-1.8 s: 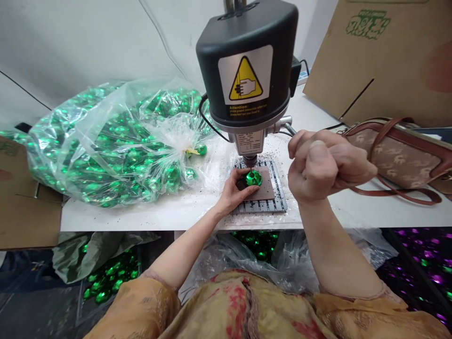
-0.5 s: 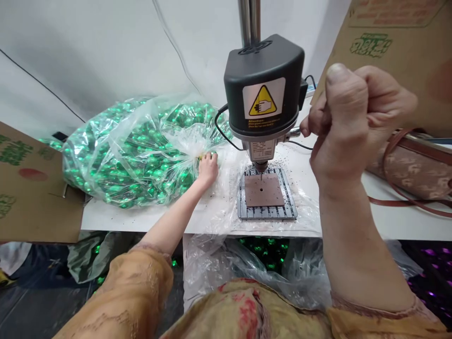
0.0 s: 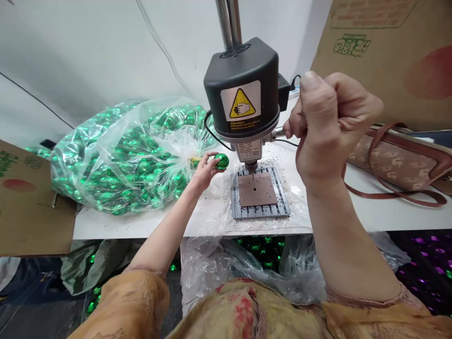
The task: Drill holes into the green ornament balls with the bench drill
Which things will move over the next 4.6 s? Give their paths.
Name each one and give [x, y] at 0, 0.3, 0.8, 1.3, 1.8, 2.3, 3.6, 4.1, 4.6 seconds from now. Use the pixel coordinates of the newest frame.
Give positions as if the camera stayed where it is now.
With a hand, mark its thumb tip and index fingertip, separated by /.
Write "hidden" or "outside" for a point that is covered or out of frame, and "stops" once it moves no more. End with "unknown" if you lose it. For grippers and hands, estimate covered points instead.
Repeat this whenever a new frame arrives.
green ornament ball: [222, 162] [235, 178] [238, 180] [252, 180] [258, 184] [257, 184] [254, 184] [276, 253] hidden
left hand: [220, 157]/[218, 153] [231, 171]/[234, 166] [239, 177]/[238, 174] [254, 182]/[248, 173] [261, 192]/[252, 175] [261, 192]/[253, 174] [260, 191]/[250, 176] [281, 265]/[278, 231] [195, 177]/[206, 172]
right hand: [310, 72]/[313, 126] [310, 71]/[315, 125] [312, 71]/[315, 127] [312, 78]/[317, 132] [312, 78]/[316, 134] [314, 117]/[322, 156] [303, 67]/[315, 115] [309, 61]/[314, 112] [307, 64]/[314, 116]

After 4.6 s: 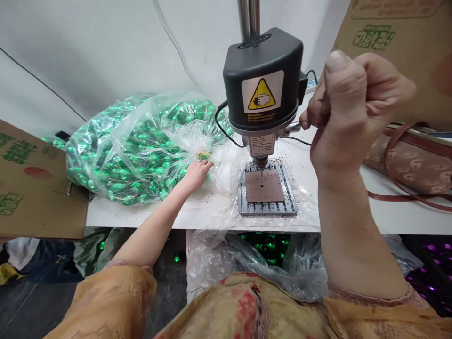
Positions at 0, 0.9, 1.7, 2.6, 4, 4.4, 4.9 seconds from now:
metal drill feed lever: [299, 125] [301, 135] [298, 132] [305, 128] stops
green ornament ball: hidden hidden hidden hidden [227, 173] [236, 166] [256, 176]
left hand: [202, 171]/[212, 167] [201, 175]/[209, 167] [174, 173]/[173, 173] [180, 166]/[177, 171] [233, 171]/[230, 168] [231, 160]/[230, 155] [257, 178]/[253, 168]
right hand: [334, 51]/[336, 107] [340, 56]/[340, 114] [336, 73]/[330, 124] [338, 67]/[330, 125] [336, 75]/[336, 130] [337, 73]/[330, 131] [340, 74]/[336, 130]

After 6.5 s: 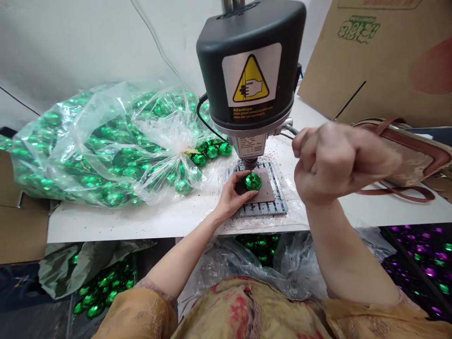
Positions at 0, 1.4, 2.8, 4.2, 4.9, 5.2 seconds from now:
metal drill feed lever: [292, 131] [293, 121] [295, 129] [296, 122] stops
green ornament ball: [225, 149] [226, 161] [251, 182] [246, 186] hidden hidden
left hand: [258, 192]/[249, 173] [222, 152]/[228, 150] [258, 189]/[252, 172] [255, 190]/[242, 179] [212, 152]/[217, 145] [217, 157]/[221, 147]
right hand: [323, 125]/[332, 167] [345, 37]/[342, 109] [341, 85]/[345, 144] [333, 61]/[342, 128] [340, 58]/[340, 128] [338, 60]/[349, 129]

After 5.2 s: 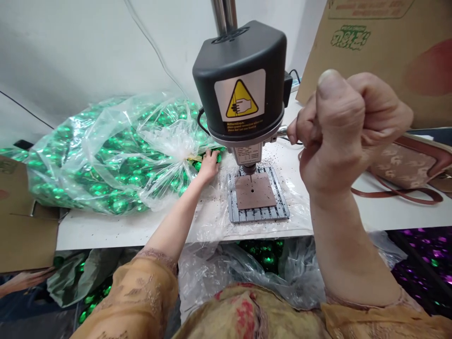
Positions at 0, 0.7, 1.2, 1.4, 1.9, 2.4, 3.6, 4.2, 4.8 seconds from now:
green ornament ball: [216, 155] [245, 182] [253, 187] [253, 187] [254, 186] [254, 187] hidden hidden hidden
green ornament ball: [212, 157] [212, 157] [212, 157] [212, 157] [212, 157] [212, 157] hidden [249, 184] [254, 186]
left hand: [219, 162]/[222, 152] [248, 187]/[246, 173] [260, 195]/[252, 177] stops
right hand: [319, 79]/[337, 138] [325, 80]/[338, 140] [324, 89]/[334, 142] [321, 110]/[336, 158] [307, 143]/[328, 177] [299, 165]/[318, 187] [327, 64]/[326, 131] [330, 65]/[339, 134] [320, 117]/[337, 161]

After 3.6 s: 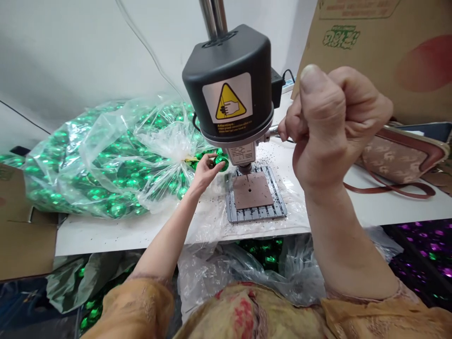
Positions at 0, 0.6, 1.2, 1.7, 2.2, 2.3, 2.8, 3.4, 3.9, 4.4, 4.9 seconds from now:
green ornament ball: [222, 152] [222, 152] [222, 152] [222, 152] [222, 152] [222, 152] [222, 152] [219, 154] [244, 183] [251, 187] [250, 186]
right hand: [307, 67]/[314, 130] [308, 69]/[326, 133] [306, 117]/[326, 159] [297, 150]/[316, 177] [293, 156]/[312, 180] [302, 106]/[317, 152] [300, 64]/[317, 124] [304, 69]/[316, 129] [314, 62]/[319, 127] [308, 97]/[325, 148] [302, 135]/[321, 168]

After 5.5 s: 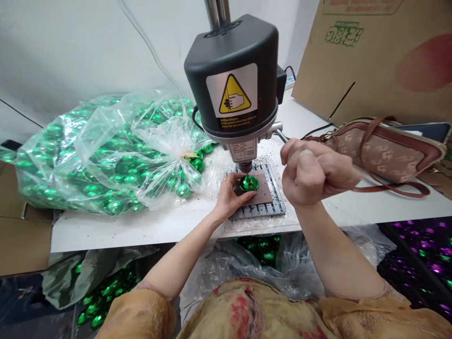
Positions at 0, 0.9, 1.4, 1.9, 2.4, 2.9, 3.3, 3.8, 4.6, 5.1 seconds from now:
metal drill feed lever: [282, 137] [280, 128] [285, 129] [286, 128] [285, 129] [283, 132] [285, 135] [283, 129] stops
green ornament ball: [198, 165] [198, 165] [205, 162] [253, 181] [257, 185] [256, 183] [258, 184] [256, 190] hidden hidden
green ornament ball: hidden hidden hidden hidden hidden hidden hidden hidden [199, 150] [230, 171]
left hand: [254, 192]/[245, 177] [216, 175]/[222, 169] [210, 167]/[210, 156] [246, 181]/[242, 172] [256, 190]/[249, 175] [257, 191]/[249, 176] [257, 191]/[245, 177] [256, 192]/[241, 183] [203, 158]/[205, 151] [232, 170]/[227, 162]
right hand: [295, 158]/[312, 180] [313, 52]/[322, 121] [317, 51]/[323, 122] [324, 55]/[326, 125] [322, 71]/[324, 134] [310, 131]/[318, 167] [302, 147]/[314, 174] [303, 66]/[316, 127] [314, 38]/[322, 112] [317, 49]/[323, 121]

